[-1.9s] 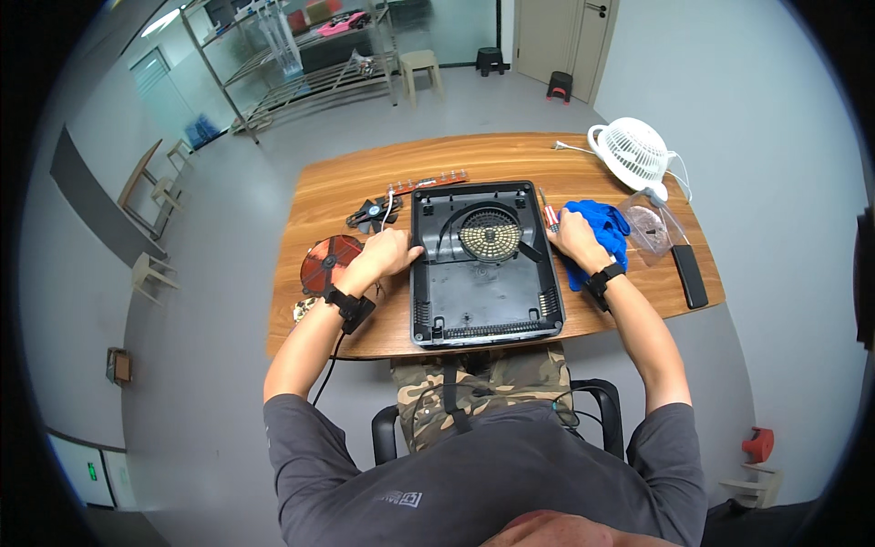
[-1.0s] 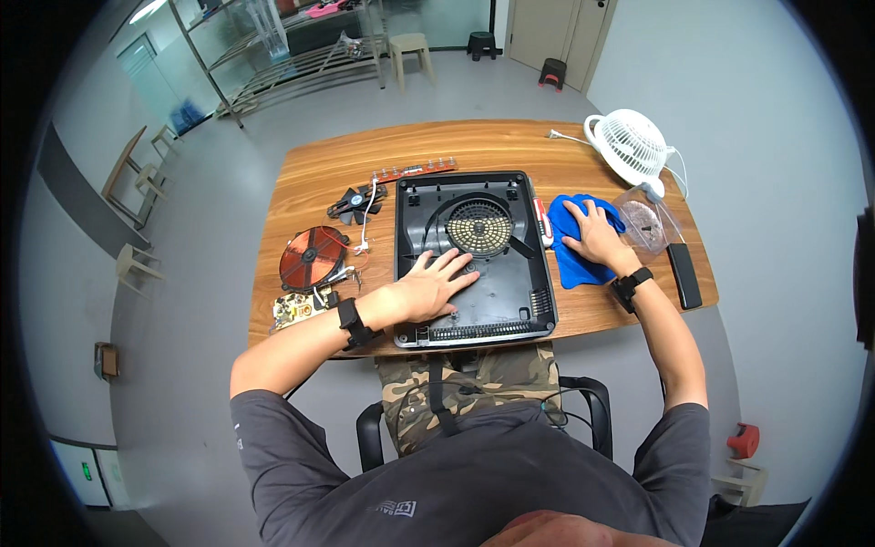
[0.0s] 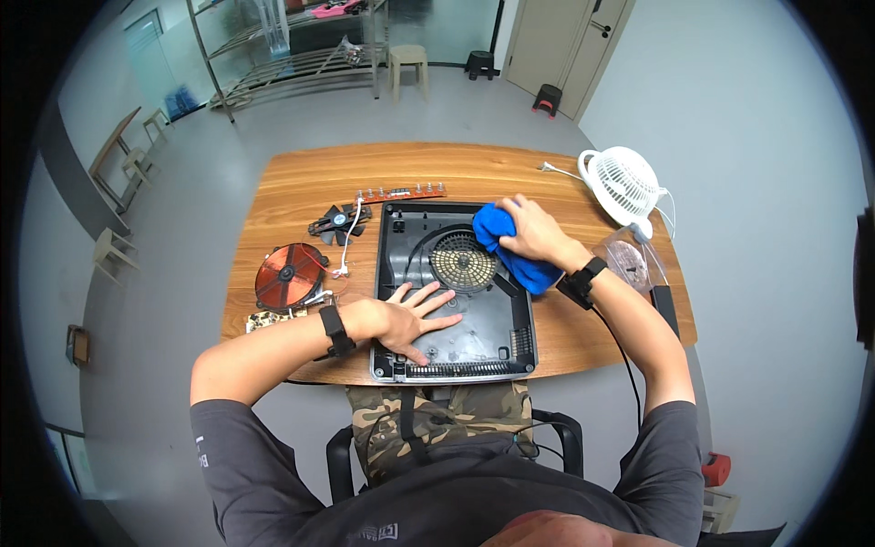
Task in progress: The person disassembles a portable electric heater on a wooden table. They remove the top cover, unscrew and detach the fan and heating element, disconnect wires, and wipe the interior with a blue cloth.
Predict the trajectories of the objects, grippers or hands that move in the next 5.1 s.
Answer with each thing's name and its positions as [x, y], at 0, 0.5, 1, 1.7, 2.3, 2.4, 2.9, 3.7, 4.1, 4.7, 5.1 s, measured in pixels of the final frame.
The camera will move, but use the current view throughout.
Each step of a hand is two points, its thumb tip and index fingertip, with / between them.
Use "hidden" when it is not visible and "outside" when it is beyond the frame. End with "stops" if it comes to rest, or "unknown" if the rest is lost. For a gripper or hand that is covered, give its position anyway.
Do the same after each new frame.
blue cloth: [514, 248] [513, 249] [514, 243] [510, 240] [489, 226] [487, 227] [488, 228] [433, 225] [432, 223] [415, 225] [408, 237]
right hand: [504, 241]/[499, 205] [489, 250]/[488, 210] [486, 245]/[480, 212] [478, 234]/[481, 201] [465, 232]/[452, 202] [463, 235]/[449, 206] [461, 229]/[446, 209] [410, 233]/[397, 213] [416, 209]/[397, 191] [408, 226]/[386, 208] [403, 266]/[385, 237]

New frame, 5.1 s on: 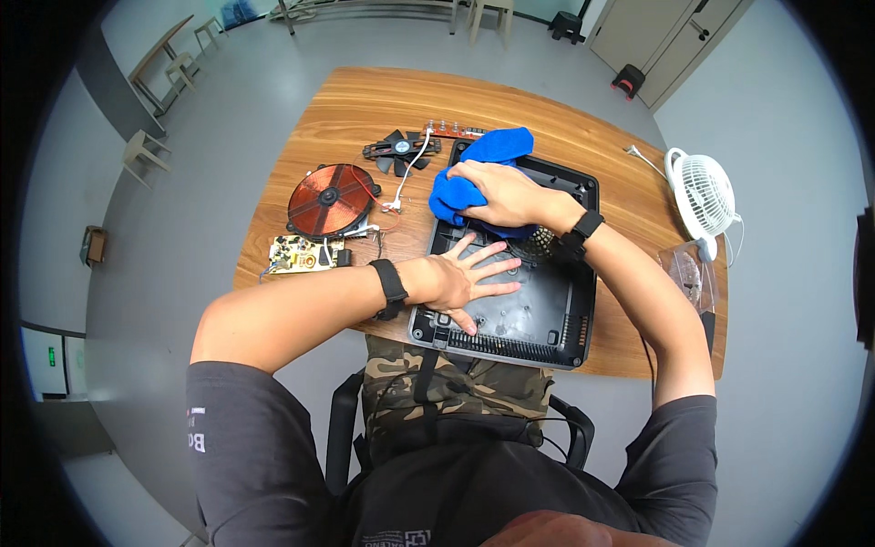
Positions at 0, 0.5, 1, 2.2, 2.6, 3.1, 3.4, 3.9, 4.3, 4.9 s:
blue cloth: [479, 183] [472, 180] [473, 180] [466, 172] [468, 178] [476, 171] [508, 158] [499, 212] [489, 209] [508, 216]
left hand: [468, 338]/[515, 287] [463, 333]/[510, 284] [461, 333]/[509, 285] [419, 245]/[403, 222] [433, 236]/[419, 226] [436, 237]/[422, 227] [435, 238]/[422, 230] [437, 242]/[423, 232] stops
right hand: [465, 213]/[452, 177] [461, 224]/[439, 203] [459, 221]/[439, 199] [446, 218]/[433, 194] [456, 224]/[438, 208] [478, 194]/[455, 172] [516, 175]/[493, 142] [501, 262]/[472, 246] [488, 254]/[464, 234] [515, 264]/[490, 241]

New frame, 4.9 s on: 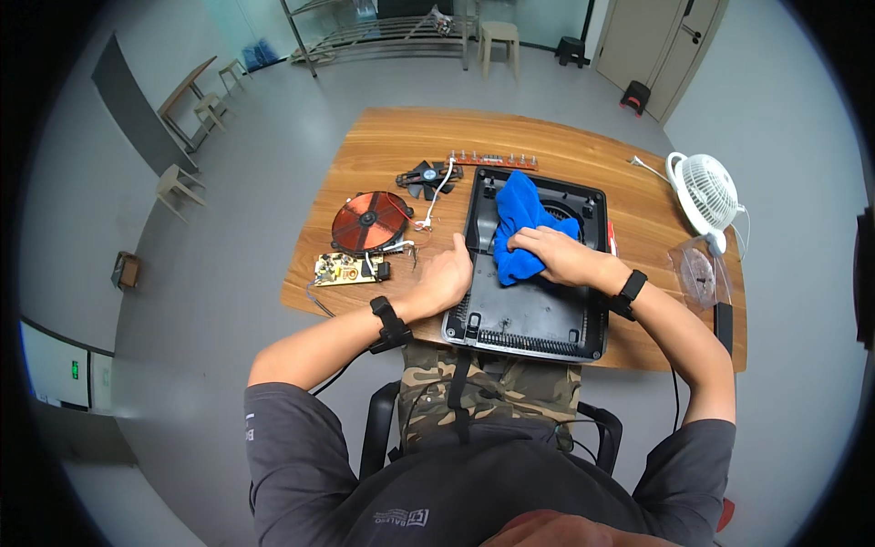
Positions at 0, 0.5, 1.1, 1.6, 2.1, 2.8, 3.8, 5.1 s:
blue cloth: [524, 227] [553, 224] [554, 227] [524, 235] [522, 250] [572, 293] [574, 310] [526, 281]
right hand: [534, 269]/[510, 250] [576, 237]/[551, 218] [558, 259]/[537, 242] [520, 272]/[500, 244] [511, 287]/[484, 271] [594, 341]/[579, 341] [594, 358]/[580, 359] [510, 320]/[480, 308]

